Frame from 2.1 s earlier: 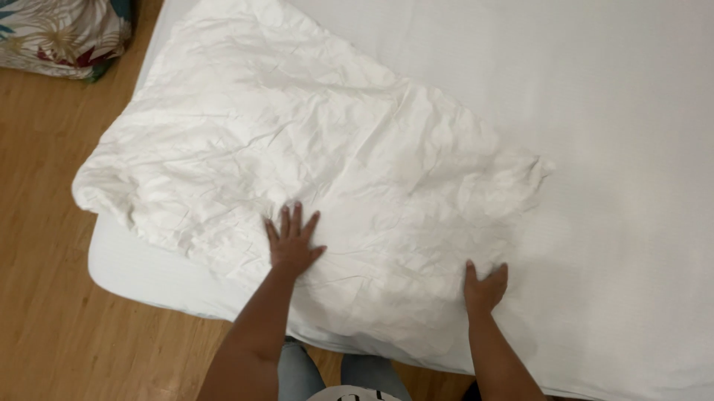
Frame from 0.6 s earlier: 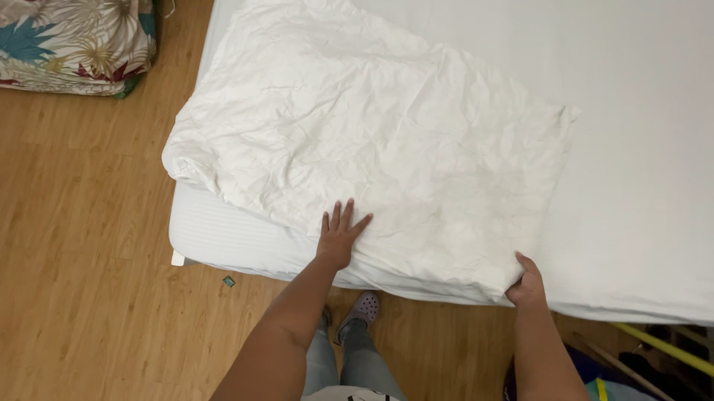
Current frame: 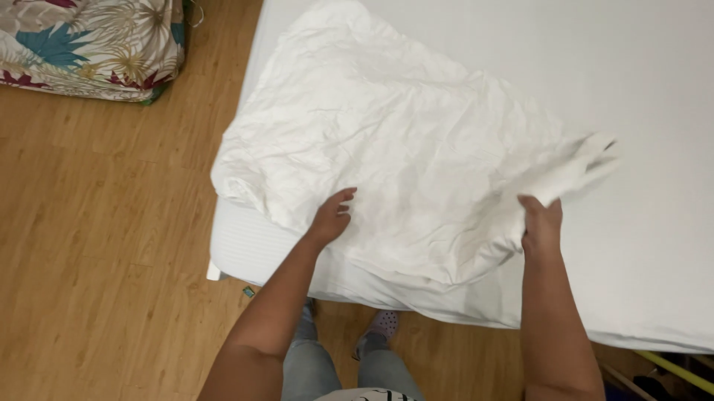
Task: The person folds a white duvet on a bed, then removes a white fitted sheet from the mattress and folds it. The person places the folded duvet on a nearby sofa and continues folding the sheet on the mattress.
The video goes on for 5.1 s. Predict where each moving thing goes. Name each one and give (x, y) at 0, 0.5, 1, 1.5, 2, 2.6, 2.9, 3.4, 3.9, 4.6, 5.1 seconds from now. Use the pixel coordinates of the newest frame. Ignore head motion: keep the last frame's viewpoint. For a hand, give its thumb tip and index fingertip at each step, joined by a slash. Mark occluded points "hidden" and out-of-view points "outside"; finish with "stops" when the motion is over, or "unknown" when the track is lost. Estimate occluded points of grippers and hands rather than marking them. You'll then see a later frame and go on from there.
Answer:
white duvet: (385, 156) (365, 133) (339, 151) (319, 134) (326, 134) (317, 131) (332, 139) (340, 142) (337, 135) (325, 141) (298, 148)
left hand: (344, 217)/(354, 189) (248, 155)/(271, 154) (265, 185)/(258, 167) (216, 172)/(200, 156) (250, 169)/(196, 146) (227, 186)/(211, 156) (229, 203)/(206, 195) (287, 208)/(262, 236) (265, 189)/(281, 198) (256, 184)/(278, 187) (213, 187)/(230, 184)
right hand: (519, 197)/(535, 182) (268, 198)/(290, 150) (327, 251)/(338, 215) (312, 239)/(298, 215) (318, 258)/(305, 220) (316, 243)/(304, 216) (314, 256)/(315, 238) (281, 239)/(279, 205) (368, 230)/(405, 239) (343, 248)/(360, 250) (415, 172)/(405, 171)

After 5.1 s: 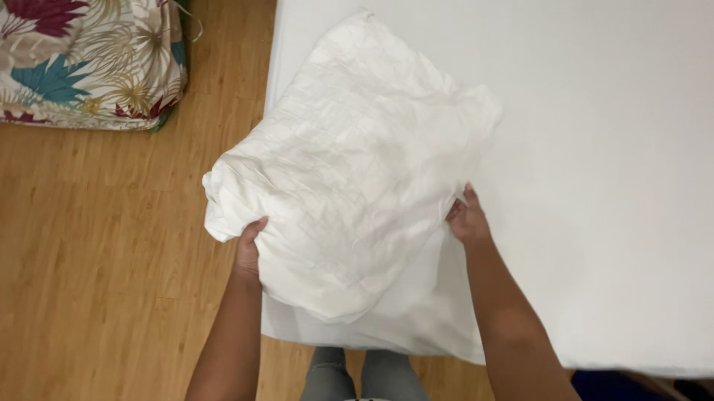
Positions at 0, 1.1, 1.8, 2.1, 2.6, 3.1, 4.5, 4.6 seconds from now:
white duvet: (346, 167) (336, 182) (337, 183) (320, 175) (329, 183) (330, 180) (321, 178) (322, 176)
left hand: (266, 220)/(276, 211) (237, 190)/(202, 166) (321, 213)/(321, 193) (263, 186)/(289, 183) (303, 191)/(249, 174) (287, 165)/(289, 162) (242, 145)/(230, 153) (254, 148)/(226, 152)
right hand: (467, 186)/(452, 183) (490, 237)/(477, 228) (391, 207)/(397, 179) (306, 274)/(305, 222) (313, 284)/(301, 240) (300, 297)/(285, 255) (303, 266)/(296, 225) (304, 266)/(297, 225)

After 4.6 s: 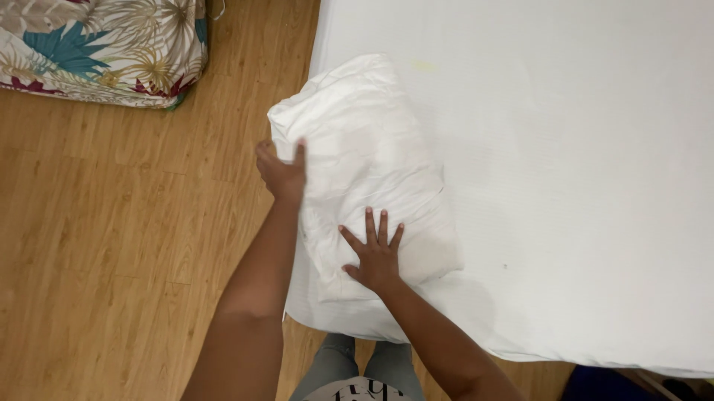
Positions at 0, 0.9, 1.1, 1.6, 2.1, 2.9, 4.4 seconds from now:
white duvet: (370, 180) (388, 203) (388, 206) (383, 191) (362, 174) (342, 170) (340, 321)
left hand: (304, 146)/(274, 147) (313, 172)/(303, 171) (320, 172)/(303, 175) (357, 263)/(317, 247) (350, 260)/(314, 260) (303, 251)/(287, 239) (271, 321)/(325, 295)
right hand: (343, 272)/(340, 229) (483, 245)/(475, 256) (467, 248)/(479, 244) (450, 262)/(459, 244) (435, 276)/(420, 280) (372, 258)/(371, 249) outside/(373, 316)

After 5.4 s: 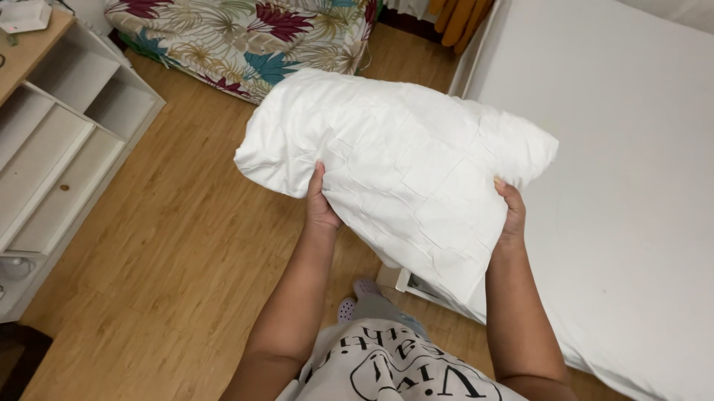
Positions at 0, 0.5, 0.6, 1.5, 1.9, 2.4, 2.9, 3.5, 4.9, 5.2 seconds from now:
white duvet: (402, 167) (353, 87) (345, 65) outside outside outside outside outside outside outside
left hand: (320, 159)/(341, 152) (302, 126)/(323, 119) (297, 116)/(318, 107) outside outside outside outside outside outside outside
right hand: (499, 181)/(474, 163) (467, 125)/(448, 115) (457, 108)/(441, 98) outside outside outside outside outside outside outside

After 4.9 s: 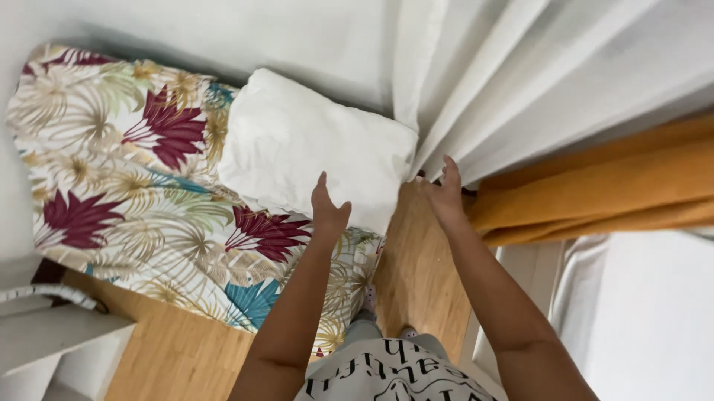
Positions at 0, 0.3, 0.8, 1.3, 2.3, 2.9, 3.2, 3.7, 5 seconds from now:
white fitted sheet: (647, 317) (647, 317) (647, 317) (647, 317) (647, 317) (647, 317) (647, 317) (647, 317) (601, 278)
left hand: (349, 203)/(322, 174) (400, 225)/(392, 192) (436, 246)/(433, 208) (445, 245)/(449, 208) (450, 174)/(450, 157) (433, 166)/(431, 154) (430, 166)/(425, 156) (435, 161)/(412, 163) (439, 163)/(435, 165)
right hand: (419, 179)/(449, 157) (494, 206)/(511, 188) (547, 274)/(552, 262) (557, 292)/(557, 280) (528, 205)/(526, 202) (493, 182)/(504, 177) (492, 177)/(500, 174) (494, 172)/(497, 172) (482, 173)/(483, 170)

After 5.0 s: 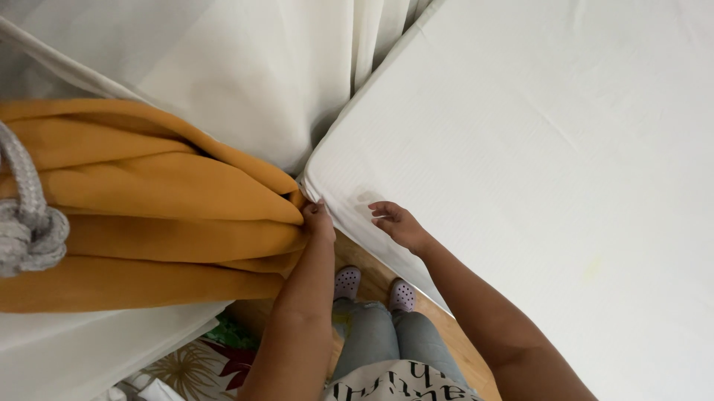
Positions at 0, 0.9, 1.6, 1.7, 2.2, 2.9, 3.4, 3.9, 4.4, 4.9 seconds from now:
white fitted sheet: (535, 184) (523, 172) (533, 172) (540, 167) (549, 173) (511, 152) (497, 156) (512, 162) (596, 228) (712, 288)
left hand: (321, 200)/(318, 202) (309, 214)/(310, 213) (328, 200)/(323, 198) (330, 198)/(323, 193) (327, 204)/(319, 198) (317, 210)/(326, 214) (301, 205)/(321, 221) (308, 218)/(314, 223) (312, 226)/(318, 232) (472, 202)/(478, 203)
right hand: (374, 220)/(371, 208) (363, 232)/(356, 221) (360, 236)/(359, 217) (358, 241)/(359, 213) (343, 238)/(341, 231) (349, 197)/(347, 201) (331, 226)/(342, 220) (351, 241)/(341, 232) (427, 226)/(425, 201) (581, 290)/(582, 272)

